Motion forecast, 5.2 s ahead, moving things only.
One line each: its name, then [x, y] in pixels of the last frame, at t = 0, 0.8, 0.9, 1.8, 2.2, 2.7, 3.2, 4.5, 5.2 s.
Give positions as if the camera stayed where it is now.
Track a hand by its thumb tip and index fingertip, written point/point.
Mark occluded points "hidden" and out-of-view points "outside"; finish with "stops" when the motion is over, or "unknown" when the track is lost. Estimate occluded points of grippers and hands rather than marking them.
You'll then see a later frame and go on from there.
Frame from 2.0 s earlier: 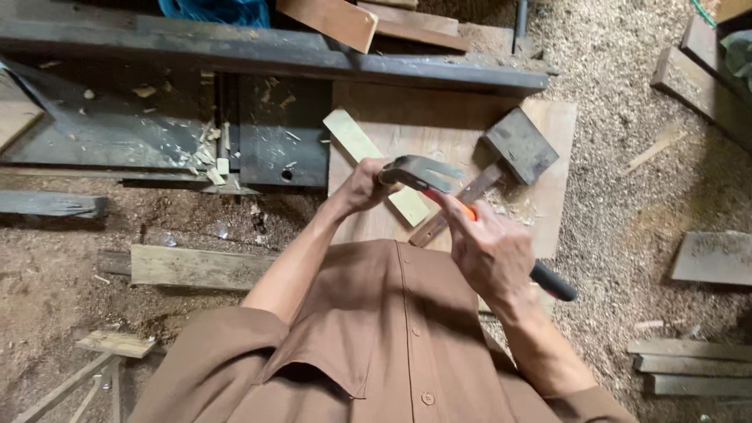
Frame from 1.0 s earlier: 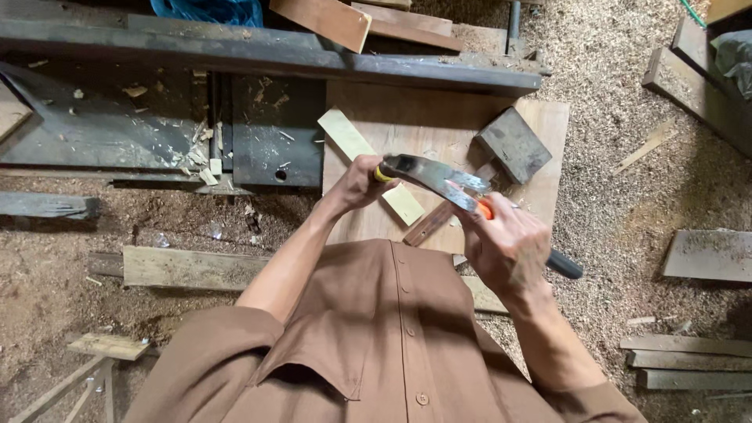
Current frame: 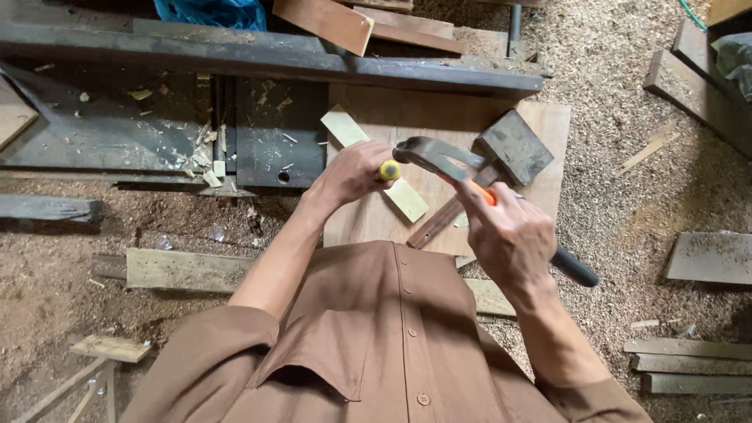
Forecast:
claw hammer with orange and black handle: [484, 197] [485, 199] [477, 197] [480, 198] [479, 196] [486, 196] [487, 199] [498, 205] [495, 198]
yellow-handled chisel: [387, 172] [387, 167] [387, 169] [390, 169] [390, 169] [396, 165] [399, 167] [399, 159] [402, 158]
left hand: [388, 184]/[389, 165] [394, 174]/[387, 166] [395, 173]/[388, 166] [393, 173]/[388, 163] [401, 172]/[405, 155] [400, 172]/[401, 156] [403, 168]/[408, 151] [404, 171]/[400, 158] [406, 167]/[406, 149]

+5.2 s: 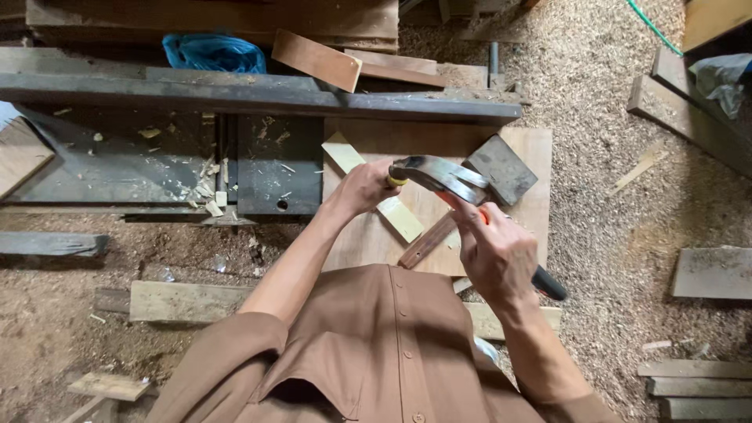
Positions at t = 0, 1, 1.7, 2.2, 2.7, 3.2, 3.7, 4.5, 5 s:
claw hammer with orange and black handle: [479, 215] [474, 214] [464, 209] [448, 209] [455, 213] [462, 201] [449, 209] [451, 216] [467, 207]
yellow-handled chisel: [394, 181] [390, 185] [371, 177] [376, 186] [375, 178] [385, 177] [377, 183] [380, 183] [390, 178]
left hand: [398, 189]/[397, 173] [397, 192]/[407, 163] [380, 187]/[371, 171] [387, 185]/[385, 167] [385, 189]/[382, 170] [390, 184]/[382, 169] [387, 184]/[388, 165] [388, 183]/[391, 167] [396, 184]/[389, 171]
right hand: [453, 213]/[450, 187] [455, 217]/[448, 189] [466, 225]/[471, 190] [442, 216]/[443, 182] [436, 217]/[430, 184] [465, 217]/[468, 180] [441, 220]/[440, 184] [444, 221]/[447, 188] [468, 219]/[472, 180]

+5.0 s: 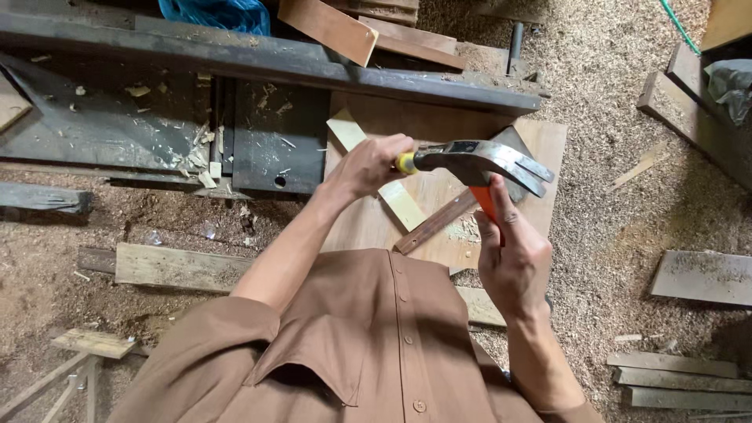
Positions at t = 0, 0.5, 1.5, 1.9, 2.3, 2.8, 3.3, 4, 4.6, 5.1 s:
claw hammer with orange and black handle: [488, 206] [477, 211] [472, 213] [477, 216] [479, 222] [474, 211] [485, 219] [476, 204] [466, 213] [466, 222]
yellow-handled chisel: [402, 163] [397, 161] [394, 169] [392, 165] [399, 161] [392, 166] [394, 161] [387, 160] [395, 163] [401, 167]
right hand: [486, 217]/[498, 179] [473, 220]/[490, 184] [457, 214]/[465, 181] [464, 213]/[467, 185] [464, 220]/[465, 195] [459, 216]/[458, 185] [465, 219]/[469, 189] [455, 209]/[461, 172] [457, 218]/[468, 210] [456, 218]/[469, 213]

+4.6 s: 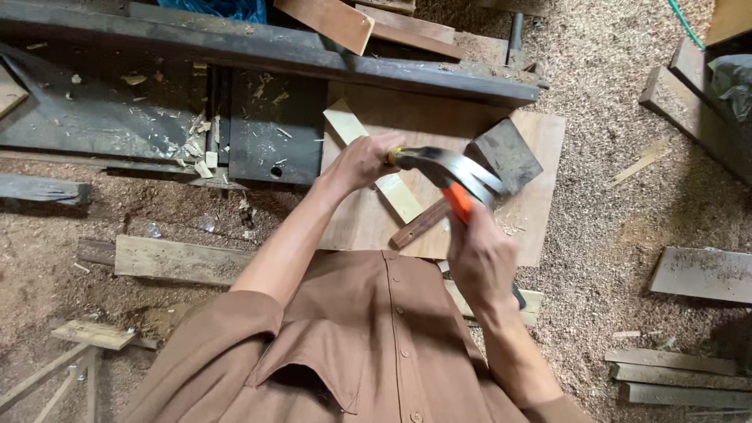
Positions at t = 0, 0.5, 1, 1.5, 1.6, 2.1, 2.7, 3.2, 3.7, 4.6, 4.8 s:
claw hammer with orange and black handle: [463, 208] [462, 217] [486, 221] [458, 202] [479, 211] [480, 214] [472, 198] [487, 208] [492, 202] [466, 205] [482, 218]
yellow-handled chisel: [392, 156] [398, 161] [381, 144] [395, 149] [397, 153] [398, 152] [397, 151] [397, 153] [404, 150] [399, 160] [399, 160]
right hand: [453, 213]/[465, 205] [453, 213]/[465, 208] [473, 228]/[484, 218] [453, 213]/[463, 204] [462, 212]/[470, 202] [463, 211]/[472, 209] [460, 199]/[470, 198] [475, 209]/[484, 201] [483, 206]/[492, 205] [464, 213]/[473, 213] [467, 213]/[476, 205]

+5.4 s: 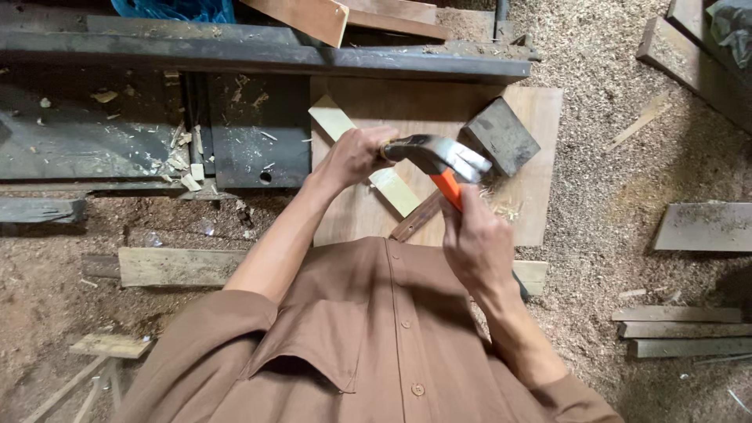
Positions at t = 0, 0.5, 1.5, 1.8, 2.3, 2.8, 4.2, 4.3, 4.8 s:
claw hammer with orange and black handle: [452, 192] [463, 197] [470, 209] [466, 210] [465, 209] [472, 195] [466, 182] [470, 185] [479, 197]
yellow-handled chisel: [384, 152] [380, 140] [369, 133] [367, 132] [367, 130] [381, 141] [386, 138] [375, 126] [372, 123]
left hand: [395, 160]/[389, 146] [389, 152]/[382, 144] [380, 144]/[376, 140] [379, 135]/[372, 137] [383, 139]/[377, 140] [392, 159]/[387, 141] [392, 153]/[389, 140] [392, 146]/[385, 135] [382, 138]/[375, 130]
right hand: [447, 203]/[458, 201] [450, 201]/[462, 200] [458, 216]/[468, 208] [456, 216]/[466, 214] [455, 219]/[467, 216] [455, 199]/[466, 190] [453, 188]/[465, 187] [461, 192]/[474, 191] [466, 204]/[478, 200]

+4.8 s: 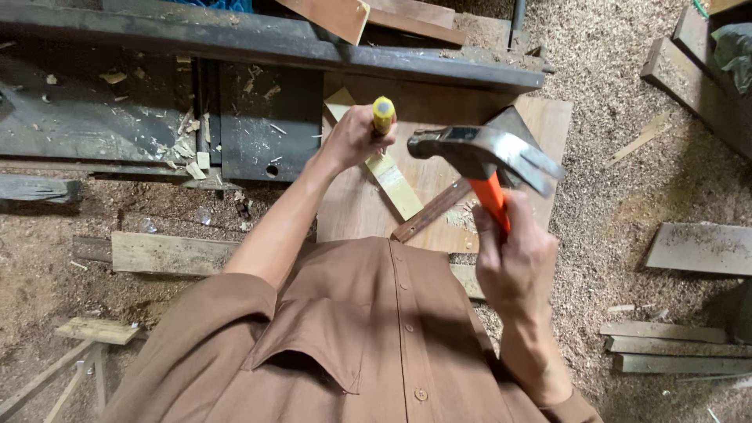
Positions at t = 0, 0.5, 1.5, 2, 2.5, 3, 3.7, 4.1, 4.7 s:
claw hammer with orange and black handle: [492, 201] [468, 186] [467, 176] [473, 182] [455, 174] [469, 170] [478, 121] [474, 118] [492, 140]
yellow-handled chisel: [383, 121] [386, 137] [389, 135] [394, 138] [393, 141] [392, 135] [403, 100] [404, 105] [411, 115]
left hand: [392, 137]/[386, 128] [400, 158]/[400, 137] [400, 151]/[394, 134] [403, 156]/[393, 140] [407, 149]/[398, 136] [405, 146]/[398, 131] [411, 124]/[399, 120] [415, 129]/[405, 116] [415, 142]/[408, 125]
right hand: [480, 207]/[491, 204] [450, 186]/[463, 181] [453, 187]/[469, 188] [456, 188]/[469, 182] [451, 178]/[464, 184] [459, 176]/[476, 177] [465, 133]/[486, 131] [470, 136]/[490, 132] [476, 151]/[497, 149]

